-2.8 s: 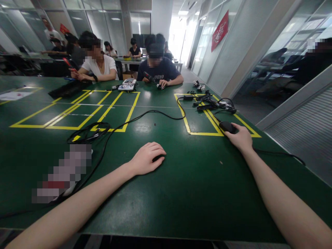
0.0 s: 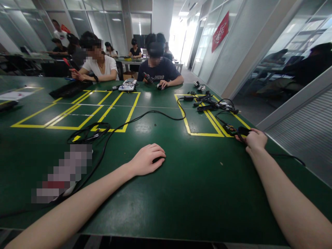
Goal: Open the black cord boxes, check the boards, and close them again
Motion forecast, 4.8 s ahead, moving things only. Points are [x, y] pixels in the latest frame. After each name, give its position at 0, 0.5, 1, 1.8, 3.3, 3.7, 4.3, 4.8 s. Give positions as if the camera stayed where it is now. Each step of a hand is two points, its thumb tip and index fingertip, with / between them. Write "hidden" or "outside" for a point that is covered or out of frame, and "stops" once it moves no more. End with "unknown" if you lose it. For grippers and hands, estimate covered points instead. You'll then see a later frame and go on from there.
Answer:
black cord box with circuit board: hidden hidden [230, 131] hidden [168, 159] [168, 158] [166, 156] [165, 154]
left hand: [164, 159]/[166, 160] [164, 159]/[166, 161] [164, 159]/[165, 161] [164, 160]/[165, 161] [167, 166]/[169, 153] [164, 164]/[166, 152] [161, 159]/[162, 154] [157, 152]/[158, 152]

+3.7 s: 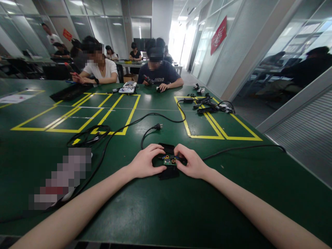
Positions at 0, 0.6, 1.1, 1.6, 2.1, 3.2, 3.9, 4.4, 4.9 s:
black cord box with circuit board: [169, 161] [166, 159] [165, 157] [165, 155] [167, 156] [167, 155] stops
left hand: [164, 168]/[167, 155] [161, 163]/[162, 157] [157, 155]/[158, 155] [157, 152]/[156, 153] [156, 153]/[155, 156] [161, 157]/[157, 159] [165, 163]/[161, 148] [164, 163]/[164, 152] [162, 162]/[163, 140]
right hand: [176, 161]/[176, 158] [172, 157]/[172, 155] [171, 162]/[166, 151] [173, 157]/[168, 149] [179, 156]/[175, 157] [173, 161]/[172, 157] [172, 153]/[167, 146] [174, 150]/[171, 151] [176, 152]/[174, 147]

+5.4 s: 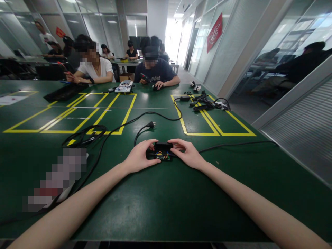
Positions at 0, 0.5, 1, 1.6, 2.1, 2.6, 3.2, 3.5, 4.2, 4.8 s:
black cord box with circuit board: [163, 151] [163, 154] [162, 154] [165, 156] [166, 159] [165, 159] [162, 157] stops
left hand: [159, 161]/[158, 142] [158, 161]/[156, 150] [157, 161]/[155, 154] [160, 160]/[161, 153] [159, 160]/[163, 155] [162, 163]/[163, 157] [165, 163]/[163, 153] [164, 159]/[161, 159] [164, 162]/[163, 154] [165, 161]/[163, 152]
right hand: [171, 149]/[166, 143] [171, 156]/[169, 153] [170, 159]/[168, 156] [168, 163]/[162, 151] [165, 166]/[164, 156] [166, 167]/[163, 157] [166, 162]/[160, 152] [170, 158]/[159, 155] [168, 161]/[163, 152] [167, 165]/[158, 155]

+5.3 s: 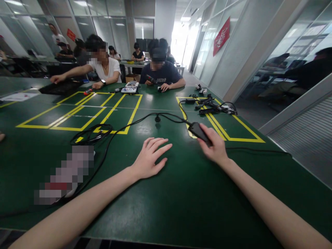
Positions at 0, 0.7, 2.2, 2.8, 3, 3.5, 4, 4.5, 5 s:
black cord box with circuit board: [200, 133] [232, 131] hidden [239, 135] [233, 135] [219, 136] [174, 163] [175, 159] [175, 157]
left hand: [165, 157]/[173, 146] [166, 161]/[171, 160] [166, 162]/[171, 159] [166, 162]/[170, 162] [167, 162]/[169, 163] [167, 162]/[169, 163] [170, 170]/[172, 158] [169, 166]/[173, 151] [169, 166]/[171, 150]
right hand: [198, 138]/[197, 124] [226, 133]/[233, 128] unknown

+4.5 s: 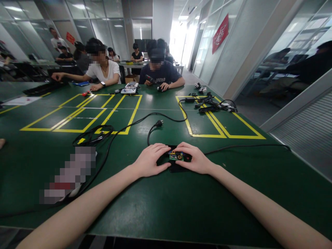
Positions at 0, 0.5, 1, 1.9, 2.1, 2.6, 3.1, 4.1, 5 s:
black cord box with circuit board: [176, 158] [175, 156] [175, 155] [173, 154] stops
left hand: [170, 164]/[173, 150] [170, 164]/[171, 149] [169, 164]/[172, 149] [168, 161]/[170, 149] [168, 160]/[170, 148] [164, 156]/[168, 148] [160, 151]/[163, 150] [165, 161]/[164, 156] [162, 168]/[162, 147]
right hand: [176, 161]/[172, 153] [176, 161]/[175, 152] [178, 153]/[174, 150] [177, 154]/[174, 152] [177, 158]/[173, 149] [175, 153]/[174, 147] [183, 151]/[183, 152] [181, 156]/[178, 156] [178, 159]/[180, 159]

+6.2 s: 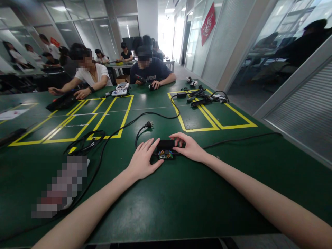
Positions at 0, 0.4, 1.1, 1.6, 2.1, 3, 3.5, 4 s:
black cord box with circuit board: [166, 151] [165, 153] [169, 155] [166, 160] [166, 164] [166, 156] [166, 156] [164, 157]
left hand: [161, 160]/[160, 139] [160, 161]/[164, 147] [159, 162]/[167, 152] [162, 168]/[165, 155] [161, 167]/[162, 160] [158, 158]/[160, 150] [157, 157]/[159, 154] [163, 161]/[159, 156]
right hand: [173, 148]/[168, 140] [174, 151]/[170, 151] [172, 159]/[169, 153] [169, 165]/[165, 158] [168, 170]/[164, 159] [168, 162]/[164, 153] stops

